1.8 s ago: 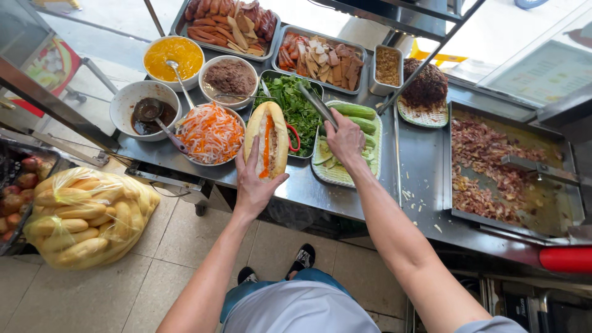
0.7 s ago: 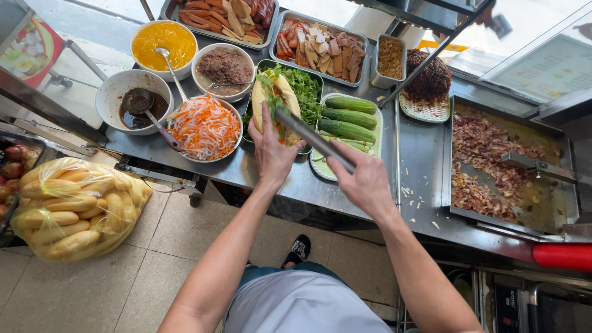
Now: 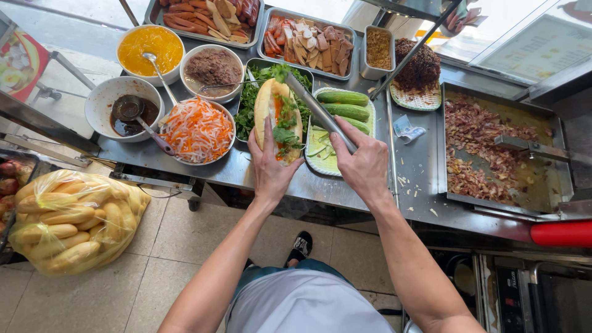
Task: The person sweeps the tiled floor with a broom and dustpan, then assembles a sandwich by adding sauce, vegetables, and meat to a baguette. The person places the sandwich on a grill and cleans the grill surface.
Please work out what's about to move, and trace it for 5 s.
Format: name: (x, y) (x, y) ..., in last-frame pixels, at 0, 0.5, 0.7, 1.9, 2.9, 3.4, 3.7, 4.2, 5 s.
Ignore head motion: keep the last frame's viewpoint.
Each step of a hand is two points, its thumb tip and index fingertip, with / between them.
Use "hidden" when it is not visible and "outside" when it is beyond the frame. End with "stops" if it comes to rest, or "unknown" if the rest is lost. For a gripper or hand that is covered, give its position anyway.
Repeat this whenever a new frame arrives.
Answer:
split baguette sandwich: (278, 120) (267, 120) (271, 118) (304, 146) (431, 162) (444, 163) (450, 159) (466, 146) (443, 155)
metal tongs: (320, 113) (313, 117) (297, 130) (382, 172) (473, 199) (471, 176) (500, 176) (495, 197) (495, 191)
left hand: (304, 162)/(264, 116) (295, 162)/(253, 117) (300, 160)/(256, 114) (320, 189)/(291, 137) (433, 201)/(421, 148) (443, 198)/(436, 150) (447, 194)/(444, 145) (464, 189)/(459, 135) (442, 194)/(435, 140)
right hand: (331, 138)/(336, 120) (326, 139)/(330, 122) (311, 151)/(318, 129) (394, 188)/(397, 176) (473, 218)/(484, 203) (471, 188)/(481, 178) (499, 195)/(509, 188) (498, 219)/(514, 204) (499, 212)/(505, 205)

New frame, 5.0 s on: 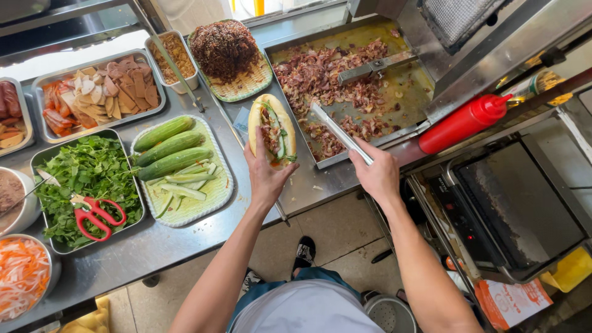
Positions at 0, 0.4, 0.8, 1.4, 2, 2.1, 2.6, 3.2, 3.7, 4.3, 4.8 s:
split baguette sandwich: (272, 131) (277, 125) (227, 141) (48, 209) outside outside outside outside outside outside outside
metal tongs: (340, 133) (310, 142) (258, 135) (144, 213) outside outside outside outside outside outside outside
left hand: (298, 166)/(253, 124) (307, 165)/(256, 125) (272, 172)/(204, 143) (133, 213)/(8, 222) (6, 215)/outside outside outside outside outside (13, 183)/outside (19, 194)/outside
right hand: (351, 153)/(357, 139) (330, 163)/(336, 139) (282, 153)/(278, 129) (176, 218)/(157, 195) (18, 191)/outside (3, 144)/outside outside outside outside outside (24, 180)/(23, 152)

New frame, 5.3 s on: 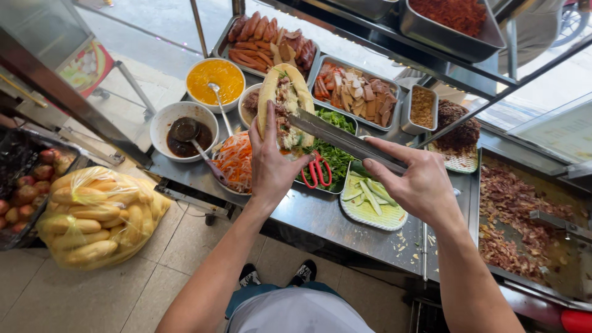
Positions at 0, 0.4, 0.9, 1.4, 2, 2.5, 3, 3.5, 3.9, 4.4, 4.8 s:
split baguette sandwich: (286, 109) (196, 134) (183, 159) (184, 160) (184, 162) (210, 144) (202, 148) (229, 152) (237, 145) (205, 156) (146, 190)
metal tongs: (344, 141) (298, 164) (273, 177) (282, 172) (277, 174) (266, 148) (262, 181) (276, 150) (278, 160) (325, 143) (316, 162)
left hand: (314, 161)/(264, 101) (237, 174)/(165, 132) (224, 195)/(153, 156) (223, 196)/(154, 157) (223, 199)/(155, 157) (253, 186)/(188, 140) (247, 182)/(174, 140) (270, 195)/(207, 149) (279, 187)/(213, 144) (249, 190)/(173, 160) (194, 220)/(107, 197)
right hand: (367, 164)/(370, 141) (317, 182)/(320, 159) (290, 197)/(292, 176) (297, 193)/(296, 173) (294, 192)/(296, 173) (283, 177)/(286, 151) (279, 207)/(282, 178) (294, 174)/(296, 149) (302, 183)/(301, 156) (332, 164)/(341, 156) (279, 181)/(286, 162)

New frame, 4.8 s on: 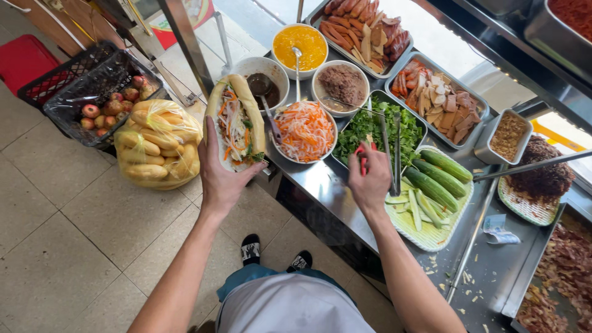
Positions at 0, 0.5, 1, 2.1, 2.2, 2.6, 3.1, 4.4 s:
split baguette sandwich: (235, 122) (202, 134) (204, 132) (239, 82) (232, 84) (233, 83) (196, 117) outside
sauce ladle with purple handle: (266, 105) (260, 96) (271, 94) (278, 52) (276, 45) (266, 62) (257, 100) hidden
left hand: (264, 166)/(204, 116) (235, 180)/(186, 125) (235, 178)/(190, 123) (279, 130)/(220, 69) (274, 141)/(214, 74) (272, 136)/(218, 71) (228, 168)/(177, 107) outside
right hand: (348, 159)/(361, 144) (289, 110)/(293, 102) (313, 108)/(313, 103) (362, 105)/(362, 92) (356, 104)/(359, 90) (352, 132)/(355, 117) (278, 131)/(286, 122) outside

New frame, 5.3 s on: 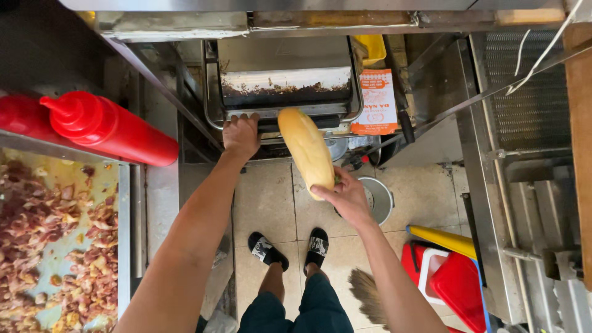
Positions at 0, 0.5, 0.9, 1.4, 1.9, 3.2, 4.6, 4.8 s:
split baguette sandwich: (306, 152) (280, 92) (269, 79) (272, 107) (272, 107) hidden hidden hidden
sandwich press grill lid: (285, 76) (280, 43) (280, 50) (280, 80) (286, 89) hidden hidden hidden
left hand: (259, 137)/(253, 119) (238, 58)/(230, 43) (238, 60)/(234, 55) (243, 122)/(242, 116) (251, 117)/(250, 123) outside outside outside
right hand: (314, 190)/(329, 166) (278, 121)/(289, 111) (263, 87)/(276, 94) (282, 158)/(281, 160) (289, 164)/(288, 164) outside outside outside

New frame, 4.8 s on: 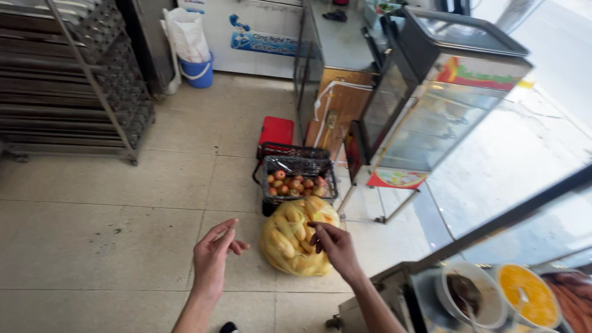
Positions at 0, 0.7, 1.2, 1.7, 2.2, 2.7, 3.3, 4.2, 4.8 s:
left hand: (237, 233)/(237, 218) (149, 102)/(162, 106) (165, 70)/(165, 70) (28, 105)/(4, 101) (95, 298)/(77, 324) outside outside outside (255, 289)/(266, 291)
right hand: (318, 228)/(308, 226) (250, 91)/(246, 97) (170, 57)/(165, 64) (57, 75)/(54, 86) outside/(5, 304) outside outside outside outside

